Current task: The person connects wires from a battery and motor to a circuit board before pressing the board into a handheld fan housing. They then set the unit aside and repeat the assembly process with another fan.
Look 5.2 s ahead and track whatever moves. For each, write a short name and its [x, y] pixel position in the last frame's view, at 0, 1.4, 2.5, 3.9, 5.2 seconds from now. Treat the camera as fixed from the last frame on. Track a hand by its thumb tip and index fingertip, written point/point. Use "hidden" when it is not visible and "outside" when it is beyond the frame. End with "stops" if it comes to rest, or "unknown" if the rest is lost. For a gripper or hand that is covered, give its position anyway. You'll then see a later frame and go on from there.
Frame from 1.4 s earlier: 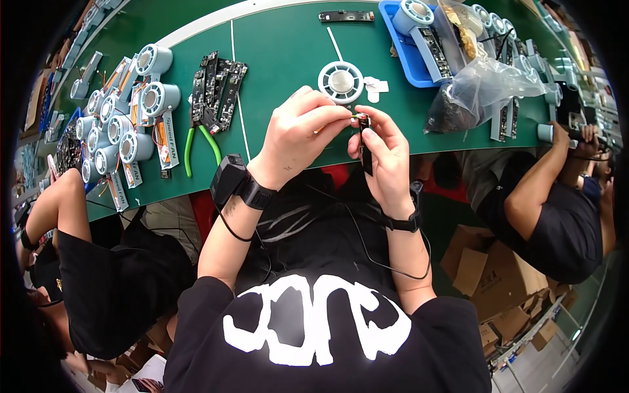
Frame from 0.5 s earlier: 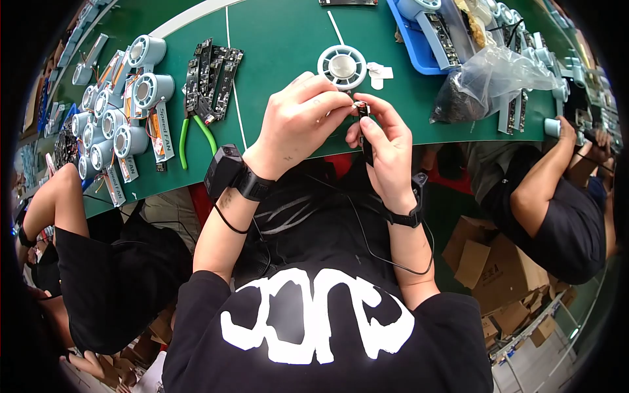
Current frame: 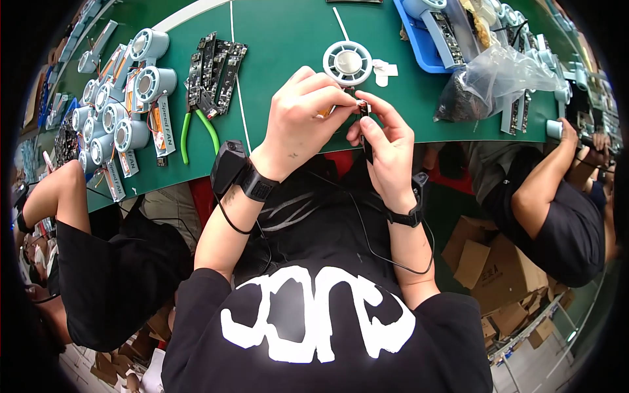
narrow black circuit board: [366, 133] [365, 101] [385, 104] [361, 112] [358, 114]
left hand: [348, 105]/[351, 99] [337, 125]/[329, 108] [345, 108]/[357, 95] [350, 106]/[347, 102] [351, 110]/[348, 104]
right hand: [361, 120]/[355, 94] [364, 110]/[355, 77] [360, 102]/[365, 77] [360, 109]/[359, 91] [360, 118]/[354, 96]

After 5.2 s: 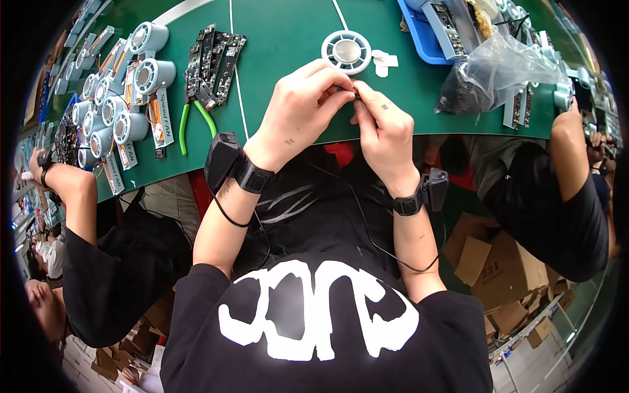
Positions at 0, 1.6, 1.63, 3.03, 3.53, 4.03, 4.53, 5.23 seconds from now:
light blue handheld fan housing: [345, 61] [345, 61] [345, 61] [322, 68] [327, 71] [327, 72] [318, 67] [312, 48]
narrow black circuit board: [357, 98] [365, 120] [364, 120] [347, 110] [350, 98] [350, 98] [337, 92] [330, 72]
left hand: [349, 94]/[346, 87] [336, 86]/[332, 76] [337, 82]/[332, 74] [314, 92]/[311, 78] [322, 77]/[314, 68] [318, 88]/[311, 77] [305, 91]/[305, 80] [265, 87]/[264, 84]
right hand: [359, 103]/[353, 80] [367, 94]/[353, 87] [365, 95]/[352, 88] [335, 99]/[334, 87] [337, 97]/[347, 80] [332, 99]/[343, 80] [308, 97]/[326, 79] [294, 82]/[311, 56]

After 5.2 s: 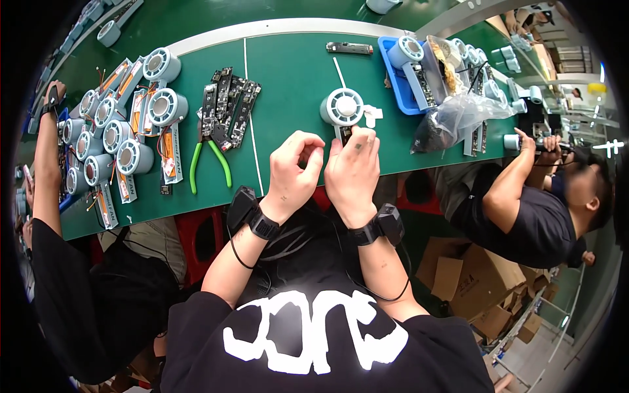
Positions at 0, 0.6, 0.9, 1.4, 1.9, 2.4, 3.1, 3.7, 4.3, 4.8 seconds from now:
light blue handheld fan housing: [343, 116] [338, 113] [338, 118] outside outside stops
narrow black circuit board: [346, 134] [339, 133] [347, 89] [360, 28] outside outside outside outside outside hidden
light blue handheld fan housing: [382, 5] [382, 5] [382, 5] [382, 5] outside [264, 37] [268, 103] [326, 129] [325, 117] [325, 117]
narrow black circuit board: hidden hidden hidden hidden hidden hidden hidden [255, 136] [307, 177] [303, 166]
left hand: [319, 147]/[319, 144] [324, 152]/[324, 149] [316, 165]/[317, 161] [295, 162]/[297, 158] [307, 113]/[309, 111] [275, 153]/[278, 151] [223, 161]/[211, 157] [247, 160]/[244, 154] [301, 183]/[304, 165] [307, 172]/[303, 129]
right hand: [336, 144]/[353, 127] [336, 142]/[360, 121] [333, 154]/[358, 133] outside outside [222, 11]/outside [268, 141]/[278, 127] [331, 183]/[351, 163] [334, 160]/[339, 146] [340, 134]/[340, 126]

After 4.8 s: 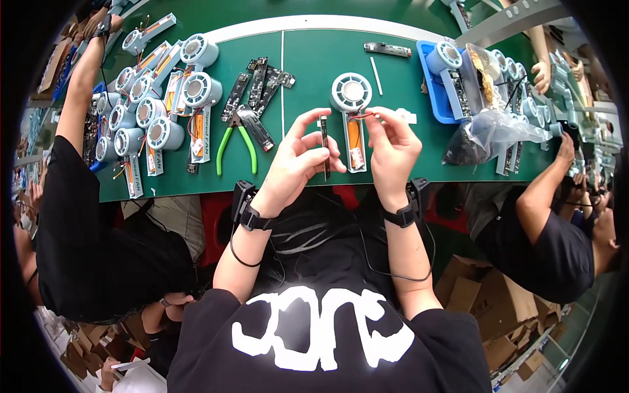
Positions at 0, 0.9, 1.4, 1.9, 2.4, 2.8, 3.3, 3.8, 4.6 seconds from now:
narrow black circuit board: [325, 146] [326, 125] [332, 125] [323, 137] [327, 140] [327, 139] [330, 125] [334, 127] [362, 144]
left hand: [328, 152]/[330, 111] [350, 125]/[348, 114] [354, 132]/[347, 119] [322, 118]/[333, 104] [328, 124]/[336, 107] [327, 123]/[337, 106] [329, 125]/[338, 109] [329, 130]/[341, 115] [343, 151]/[359, 125]
right hand: [367, 120]/[367, 112] [361, 123]/[360, 116] [368, 101]/[365, 93] [351, 119]/[348, 108] [344, 121]/[342, 113] [345, 117]/[344, 112] [346, 119]/[343, 114] [346, 122]/[347, 117] [354, 154]/[367, 120]

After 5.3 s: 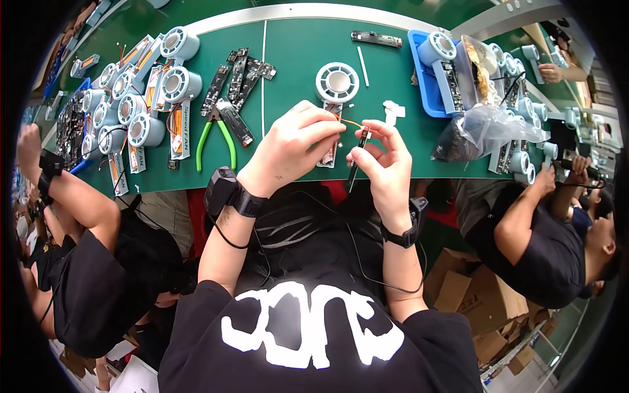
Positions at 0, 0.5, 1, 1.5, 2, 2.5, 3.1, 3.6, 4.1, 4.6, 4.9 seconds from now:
narrow black circuit board: [358, 157] [368, 152] [370, 147] [359, 150] [362, 150] [366, 143] [355, 134] [352, 135] [370, 115] [363, 141] [361, 139]
left hand: [328, 134]/[342, 123] [342, 135]/[355, 123] [347, 135]/[356, 126] [350, 126]/[353, 118] [354, 128]/[356, 120] [351, 125]/[356, 116] [341, 124]/[347, 114] [342, 125]/[343, 110] [345, 112]/[338, 103] [350, 122]/[346, 118] [349, 124]/[348, 118]
right hand: [352, 152]/[363, 122] [366, 144]/[371, 119] [369, 139]/[368, 116] [358, 143]/[360, 117] [359, 145]/[364, 119] [358, 142]/[364, 117] [348, 141]/[354, 117] [353, 144]/[349, 119] [354, 95]/[350, 72] [357, 139]/[362, 117] [354, 140]/[360, 120]

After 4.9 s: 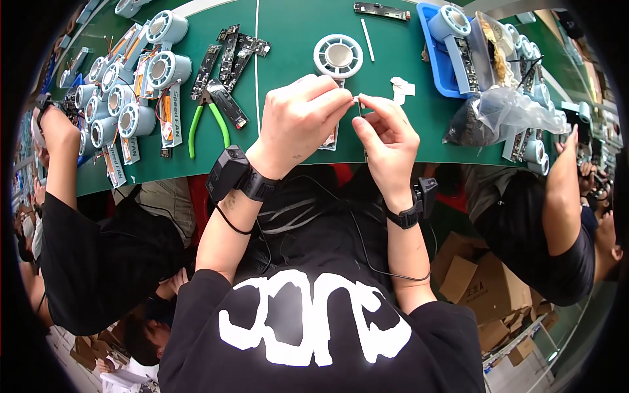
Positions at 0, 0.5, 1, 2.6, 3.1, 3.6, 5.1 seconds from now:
narrow black circuit board: [362, 120] [359, 113] [359, 111] [364, 130] [364, 132] [360, 128] [305, 102]
left hand: [346, 102]/[345, 96] [344, 104]/[343, 99] [346, 106]/[344, 100] [327, 98]/[325, 88] [329, 102]/[333, 88] [315, 112]/[333, 91] [280, 130]/[287, 104]
right hand: [353, 121]/[359, 98] [355, 121]/[359, 99] [357, 122]/[355, 99] [365, 107]/[356, 97] [367, 106]/[359, 96] [361, 103]/[357, 91] [291, 98]/[314, 93]

